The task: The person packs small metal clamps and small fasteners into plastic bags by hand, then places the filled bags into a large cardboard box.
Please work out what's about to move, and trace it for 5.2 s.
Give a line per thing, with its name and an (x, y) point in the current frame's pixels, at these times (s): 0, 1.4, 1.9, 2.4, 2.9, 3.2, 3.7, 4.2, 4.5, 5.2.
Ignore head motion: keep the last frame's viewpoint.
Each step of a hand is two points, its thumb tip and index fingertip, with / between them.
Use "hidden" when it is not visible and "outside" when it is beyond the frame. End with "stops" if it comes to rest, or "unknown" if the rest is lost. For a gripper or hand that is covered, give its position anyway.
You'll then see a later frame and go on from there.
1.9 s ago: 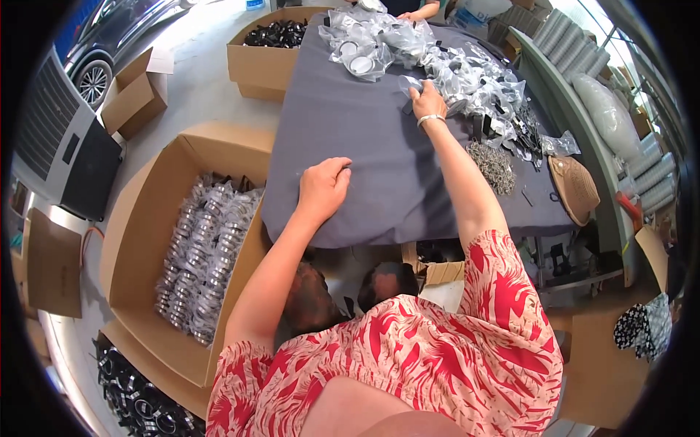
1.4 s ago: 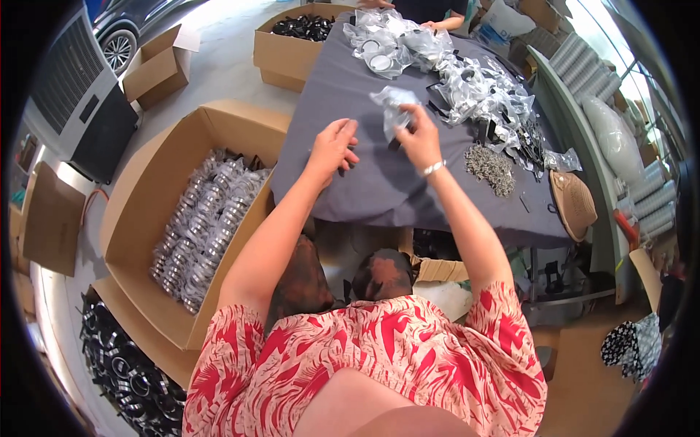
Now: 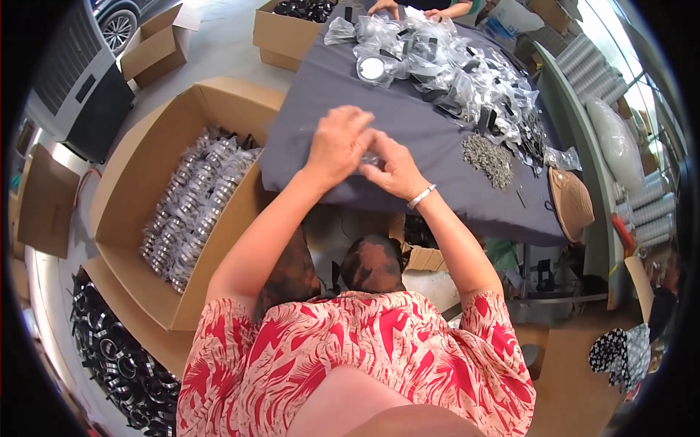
bagged metal clamp: (366, 158) (353, 148) (356, 144) (355, 155) (360, 146) (366, 150) (352, 147) (350, 146) (363, 146) (362, 145)
bagged metal clamp: hidden hidden hidden hidden (457, 111) (469, 114) (433, 102) (393, 101) (386, 105) (383, 108)
left hand: (363, 130)/(360, 118) (354, 144)/(353, 120) (353, 138)/(352, 118) (359, 147)/(357, 127) (355, 138)/(356, 117) (358, 139)/(359, 119) (345, 136)/(349, 117) (346, 132)/(349, 115) (357, 135)/(358, 118) (357, 138)/(357, 121)
right hand: (364, 165)/(365, 131) (365, 127)/(360, 127) (460, 89)/(461, 90) (458, 102)/(464, 98) (451, 112)/(451, 114) (466, 108)/(466, 108) (434, 107)/(434, 107) (407, 112)/(408, 110) (387, 110)/(396, 107) (397, 134)/(400, 117)

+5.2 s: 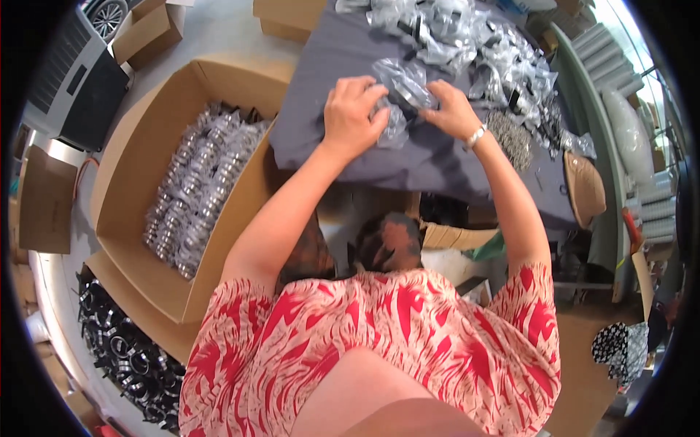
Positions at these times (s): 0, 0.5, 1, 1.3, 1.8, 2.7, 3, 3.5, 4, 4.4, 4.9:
bagged metal clamp: (387, 123) (381, 126) (374, 120) (378, 123) (382, 110) (381, 104) (382, 104) (380, 102) hidden hidden hidden
bagged metal clamp: (405, 84) (409, 93) (381, 104) (381, 104) (391, 104) (390, 97) (391, 99) (389, 96) (368, 104) (395, 107) (406, 102)
bagged metal clamp: hidden hidden (441, 55) (441, 55) (426, 46) (415, 90) (410, 95) (398, 87) (397, 99) (425, 105) (419, 99)
left hand: (381, 115)/(383, 98) (377, 114)/(378, 97) (380, 110)/(375, 80) (386, 110)/(380, 89) (391, 108)/(385, 86) (393, 105)/(386, 83) (390, 105)/(384, 83) (389, 104)/(384, 80) (388, 106)/(387, 76) (391, 106)/(394, 75) (409, 109)/(404, 79)
right hand: (420, 112)/(422, 94) (390, 72)/(402, 75) (375, 76)/(370, 88) (376, 69)/(371, 76) (421, 48)/(428, 45) (432, 79)/(421, 76) (427, 83)/(424, 59) (407, 104)/(394, 101) (391, 103)/(384, 97) (400, 66)/(411, 54) (458, 75)/(457, 65)

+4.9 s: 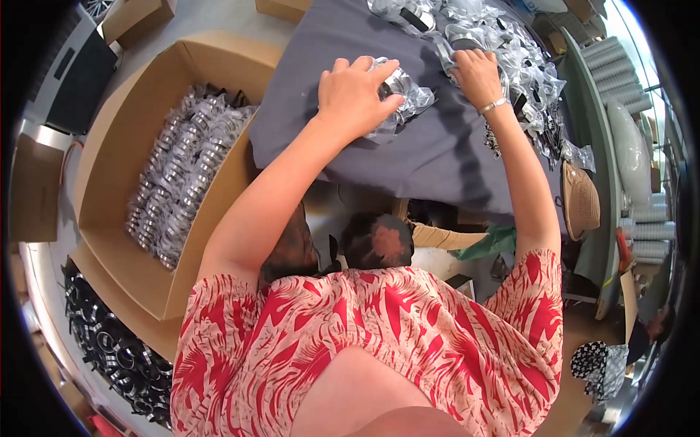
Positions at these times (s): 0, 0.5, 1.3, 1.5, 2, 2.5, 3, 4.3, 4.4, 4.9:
bagged metal clamp: hidden hidden (379, 95) (368, 90) (361, 93) (361, 95) (349, 98) (139, 206) (140, 215) (139, 212)
bagged metal clamp: (394, 91) (394, 86) (372, 86) (363, 81) (357, 81) (352, 76) (358, 70) (145, 193) (144, 204) (144, 204)
bagged metal clamp: (407, 90) (408, 84) (394, 84) (385, 78) (379, 79) (378, 77) (372, 74) (142, 183) (142, 195) (142, 197)
bagged metal clamp: (455, 57) (416, 75) (406, 80) (400, 74) (395, 75) (395, 74) (386, 71) (143, 175) (143, 186) (143, 190)
left hand: (396, 99)/(394, 65) (397, 100)/(394, 65) (385, 106)/(371, 61) (372, 98)/(359, 59) (367, 96)/(342, 44) (365, 94)/(323, 39) (365, 91)/(323, 62) (152, 200)/(129, 202) (152, 211)/(131, 212) (145, 211)/(129, 215)
right hand: (455, 65)/(455, 54) (433, 89)/(427, 81) (389, 98)/(384, 86) (383, 90)/(380, 84) (379, 90)/(376, 83) (370, 87)/(372, 81) (381, 87)/(368, 80) (158, 191)/(155, 186) (158, 202)/(157, 195) (153, 207)/(155, 198)

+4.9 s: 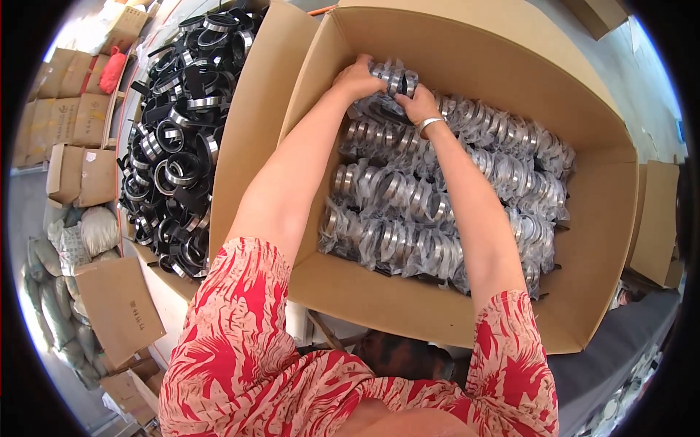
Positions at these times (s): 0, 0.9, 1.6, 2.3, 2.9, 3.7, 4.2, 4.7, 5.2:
bagged metal clamp: (378, 76) (372, 67) (371, 67) (359, 81) (350, 93) stops
bagged metal clamp: hidden hidden hidden hidden (613, 407) (624, 389) (602, 409) outside outside
left hand: (384, 88)/(368, 60) (394, 83)/(408, 69) (396, 86)/(404, 75) (409, 94)/(423, 69) (580, 238)/(608, 225) (552, 413)/(561, 410) (549, 422)/(561, 417) outside outside
right hand: (392, 96)/(403, 90) (391, 87)/(409, 73) (394, 109)/(403, 89) (527, 138)/(520, 120) (585, 420)/(592, 418) (619, 384)/(623, 380) (597, 420)/(600, 416) outside/(561, 427) (601, 407)/(597, 413)

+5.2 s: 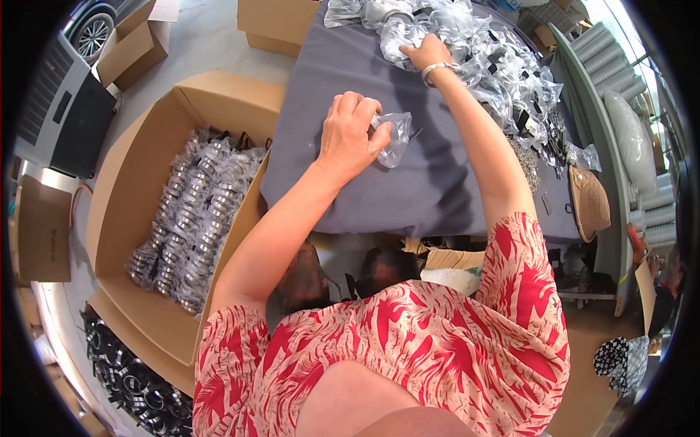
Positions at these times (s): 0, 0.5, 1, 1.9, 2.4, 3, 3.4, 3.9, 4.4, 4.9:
bagged metal clamp: (387, 135) (387, 132) (384, 134) (378, 136) (381, 131) (366, 125) (366, 123) (370, 113) (376, 116) (374, 118)
bagged metal clamp: (400, 44) (412, 61) (378, 82) (383, 124) (374, 113) (373, 116) (375, 116) (379, 106) (379, 108) (383, 113)
bagged metal clamp: (342, 12) (342, 12) (342, 12) (342, 12) (350, 9) (383, 99) (379, 110) (388, 108) stops
bagged metal clamp: hidden hidden (421, 48) (421, 48) (421, 48) (421, 48) (421, 48) (416, 47) (427, 51) (396, 102)
left hand: (384, 124)/(378, 111) (383, 122)/(376, 105) (378, 120)/(374, 106) (384, 124)/(375, 98) (389, 132)/(382, 101) (378, 115)/(361, 78) (378, 116)/(370, 80) (380, 105)/(371, 80) (387, 110)/(377, 83) (378, 108)/(372, 76)
right hand: (405, 48)/(424, 47) (405, 57)/(416, 54) (399, 86)/(385, 77) (380, 78)/(379, 81) (358, 19)/(360, 21) (382, 86)/(379, 88) (365, 85)/(359, 91) (419, 47)/(409, 38) (430, 52)/(424, 46) (374, 77)/(371, 81)

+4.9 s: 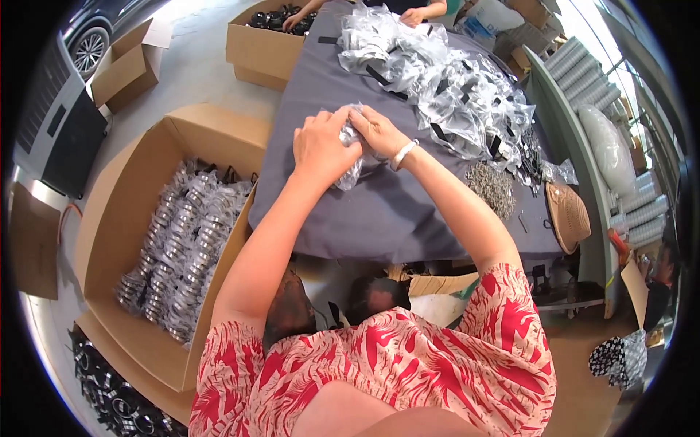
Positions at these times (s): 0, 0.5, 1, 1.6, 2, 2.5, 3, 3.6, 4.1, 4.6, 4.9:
bagged metal clamp: (347, 153) (342, 148) (338, 143) (348, 143) (356, 141) (342, 142) (345, 137) (316, 139) (333, 138) (349, 136) (311, 142)
bagged metal clamp: (353, 147) (351, 145) (348, 142) (355, 137) (363, 136) (349, 137) (353, 133) (324, 134) (343, 134) (358, 133) (318, 138)
bagged metal clamp: (360, 144) (360, 143) (360, 141) (362, 132) (368, 132) (357, 132) (365, 129) (332, 130) (353, 129) (368, 129) (326, 134)
bagged metal clamp: (366, 137) (372, 138) (378, 140) (368, 127) (374, 128) (364, 128) (376, 126) (357, 126) (362, 126) (377, 126) (348, 129)
bagged metal clamp: (402, 79) (409, 73) (382, 77) (378, 99) (385, 98) (375, 126) (385, 123) (356, 122) (370, 124) (385, 124) (345, 125)
left hand: (350, 143)/(344, 112) (358, 144)/(353, 117) (345, 144)/(342, 117) (359, 140)/(353, 113) (366, 139)/(360, 114) (358, 143)/(351, 106) (362, 143)/(351, 105) (321, 143)/(325, 110) (348, 148)/(341, 110) (353, 146)/(351, 109) (320, 152)/(321, 113)
right hand: (346, 113)/(344, 118) (402, 84)/(401, 79) (377, 88)/(377, 85) (376, 59)/(374, 54) (386, 104)/(392, 102) (374, 119)/(361, 118) (370, 139)/(361, 127) (335, 160)/(340, 134) (357, 156)/(355, 127) (365, 155)/(355, 131) (333, 165)/(338, 141)

